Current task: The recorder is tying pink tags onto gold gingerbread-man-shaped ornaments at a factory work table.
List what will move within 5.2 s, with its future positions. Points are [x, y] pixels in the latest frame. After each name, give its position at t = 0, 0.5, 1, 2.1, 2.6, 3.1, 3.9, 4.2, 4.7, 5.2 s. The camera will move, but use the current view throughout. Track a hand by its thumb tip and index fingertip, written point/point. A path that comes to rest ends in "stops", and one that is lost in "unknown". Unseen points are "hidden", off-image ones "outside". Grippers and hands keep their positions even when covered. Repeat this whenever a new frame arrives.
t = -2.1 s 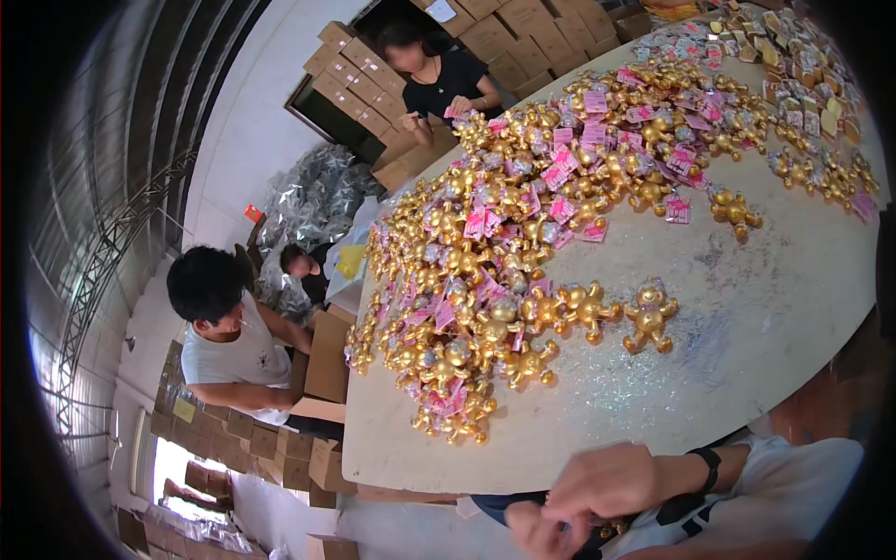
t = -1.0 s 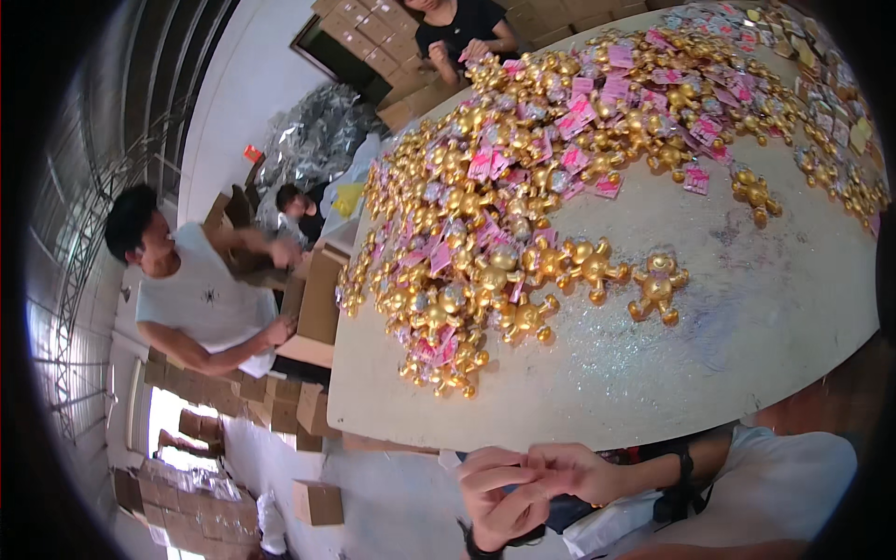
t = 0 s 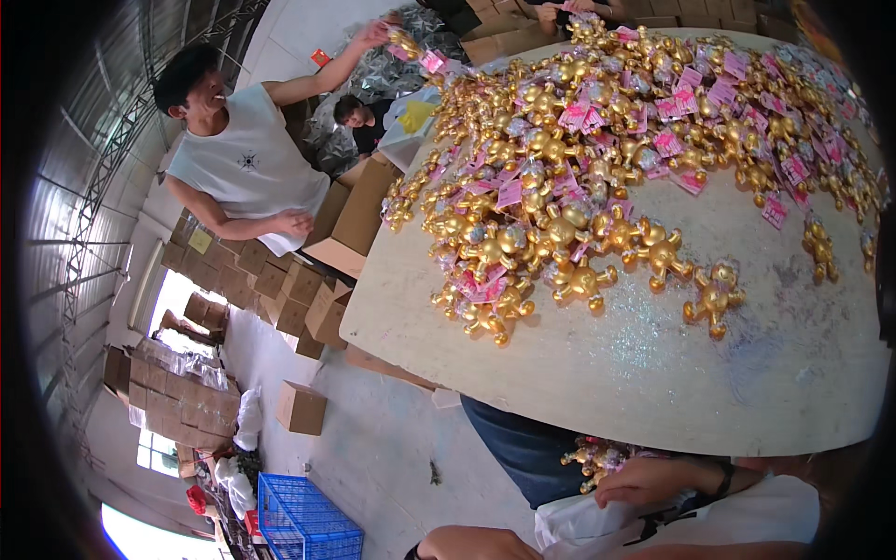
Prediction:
bunch of gold ornaments with pink tags: [599, 461] [571, 502] [390, 404] hidden hidden hidden hidden hidden hidden hidden
gold bear-shaped ornament: [714, 298] [714, 298] [714, 298] [714, 298] [714, 298] [701, 299] [604, 323] stops
bunch of gold ornaments with pink tags: [659, 255] [659, 255] [659, 255] [659, 255] [659, 255] [659, 255] [659, 255] [641, 226] [688, 214] [693, 220]
left hand: outside outside [180, 258]/[184, 256] [534, 399]/[538, 366] [645, 473]/[665, 466] [587, 418]/[592, 412] [591, 369]/[587, 363] [571, 370]/[568, 367] [569, 368]/[569, 367] [550, 365]/[555, 366]
right hand: [603, 501]/[601, 506] [591, 505]/[574, 497] [565, 496]/[550, 498] [631, 520]/[615, 519] [729, 333]/[731, 282] [720, 300]/[712, 263] [646, 300]/[630, 248] [660, 266]/[651, 221] [693, 206]/[692, 199] [717, 183]/[702, 185]

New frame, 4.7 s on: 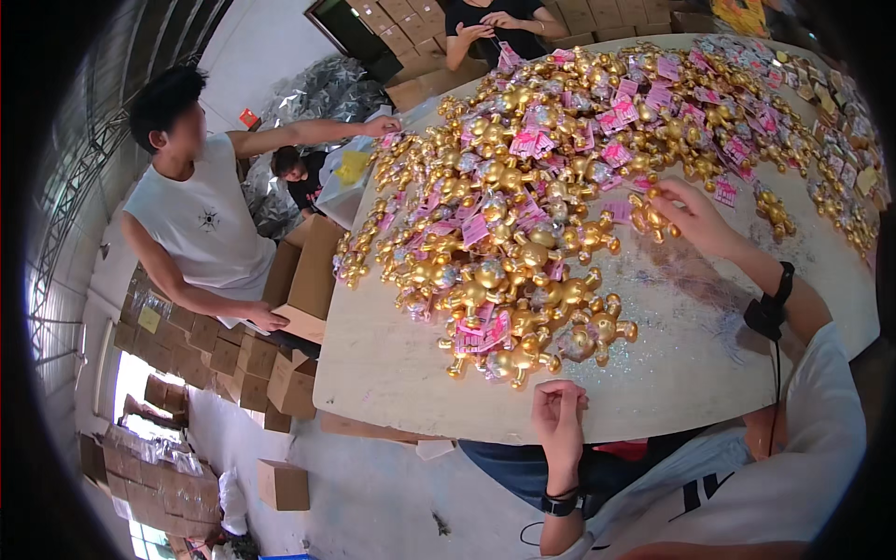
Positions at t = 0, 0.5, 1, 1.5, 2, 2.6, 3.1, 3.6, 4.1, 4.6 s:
bunch of gold ornaments with pink tags: [650, 214] [657, 219] [602, 433] [598, 455] [610, 448] [604, 436] [652, 444] [617, 435] [613, 448] [605, 434]
gold ornament with pink tag: [588, 239] [588, 239] [588, 239] [592, 247] [616, 214] [645, 426] hidden hidden hidden hidden
left hand: [572, 386]/[571, 385] [554, 388]/[559, 387] [550, 404]/[576, 415] [559, 447]/[588, 440] [593, 416]/[586, 379] [568, 412]/[601, 390] [636, 451]/[642, 414] [559, 439]/[624, 386] [581, 433]/[585, 438] [583, 424]/[561, 388]
right hand: [657, 205]/[653, 200] [676, 179]/[661, 184] [669, 472]/[643, 472] [605, 262]/[597, 230] [648, 205]/[631, 189] [701, 441]/[677, 444] [643, 410]/[629, 401] [637, 418]/[622, 410] [636, 431]/[621, 420] [620, 344]/[607, 344]

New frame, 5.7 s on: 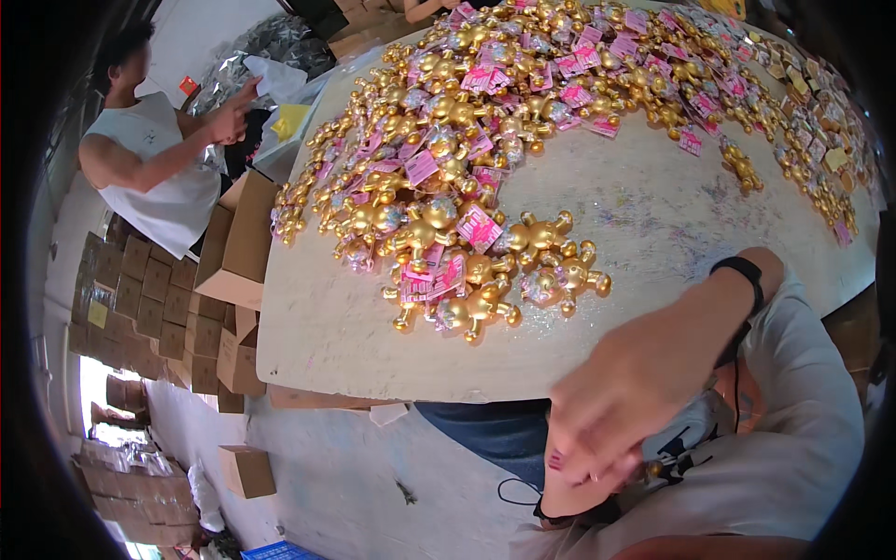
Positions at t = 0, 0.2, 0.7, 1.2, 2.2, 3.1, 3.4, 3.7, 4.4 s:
bunch of gold ornaments with pink tags: [616, 463] [580, 427] [523, 435] [545, 430] [571, 461] [505, 432] [529, 417] [526, 378] [579, 296]
gold ornament with pink tag: [479, 305] [473, 308] [578, 396] hidden hidden hidden hidden hidden hidden
gold ornament with pink tag: [538, 235] [538, 235] [538, 235] [509, 245] hidden hidden hidden hidden hidden
gold ornament with pink tag: hidden hidden hidden hidden hidden [454, 184] [673, 240] stops
left hand: [616, 452]/[612, 409] [582, 424]/[588, 397] [559, 418]/[493, 405] [506, 406]/[526, 385] [530, 421]/[511, 414] [425, 430]/[448, 443] [467, 411]/[457, 415] [499, 362]/[499, 346] [478, 274]/[508, 283]
right hand: [605, 454]/[592, 448] [466, 308]/[450, 282] [536, 322]/[512, 308] [492, 229]/[500, 203] [570, 395]/[558, 392] [458, 201]/[448, 191] [531, 252]/[497, 250] [523, 355]/[508, 340] [655, 396]/[645, 393]

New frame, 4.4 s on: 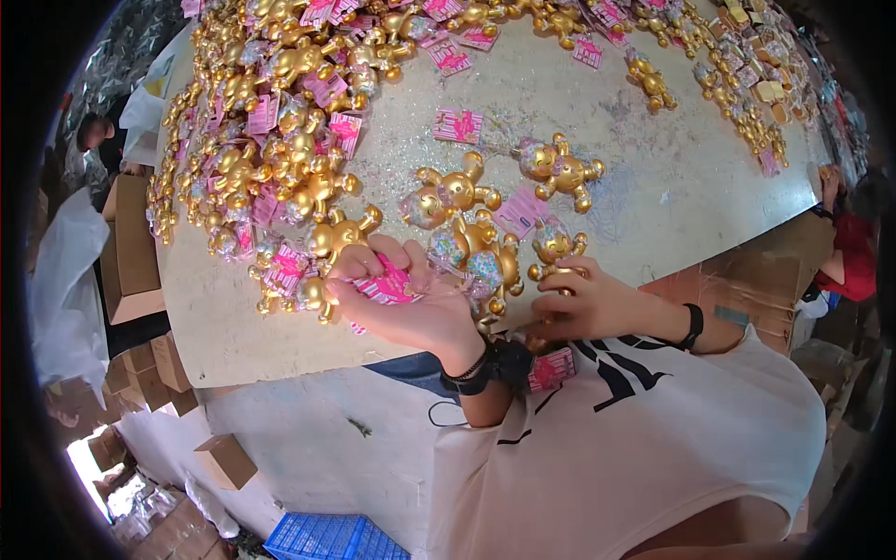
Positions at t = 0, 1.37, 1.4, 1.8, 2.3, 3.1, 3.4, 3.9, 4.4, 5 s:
bunch of gold ornaments with pink tags: [441, 273] [447, 368] [450, 373] [476, 380] [508, 372] [502, 383] [479, 375] [472, 385] [457, 384] [466, 367]
gold ornament with pink tag: [557, 252] hidden hidden [582, 269] [582, 269] [552, 272] [573, 157] hidden hidden hidden
left hand: [325, 276]/[361, 275] [471, 405]/[402, 346] [495, 423]/[417, 351] [520, 417]/[449, 358] [521, 456]/[456, 378] [492, 428]/[468, 388] [470, 433]/[447, 402] [553, 451]/[466, 381] [488, 369]/[460, 349] [517, 365]/[460, 339]
right hand: [553, 330]/[542, 330] [551, 356]/[546, 346] [546, 338]/[546, 322] [508, 416]/[497, 417] [521, 422]/[522, 418] [515, 214]/[504, 193] [617, 90]/[595, 73] [518, 420]/[508, 414] [504, 372]/[487, 378] [499, 374]/[490, 382]

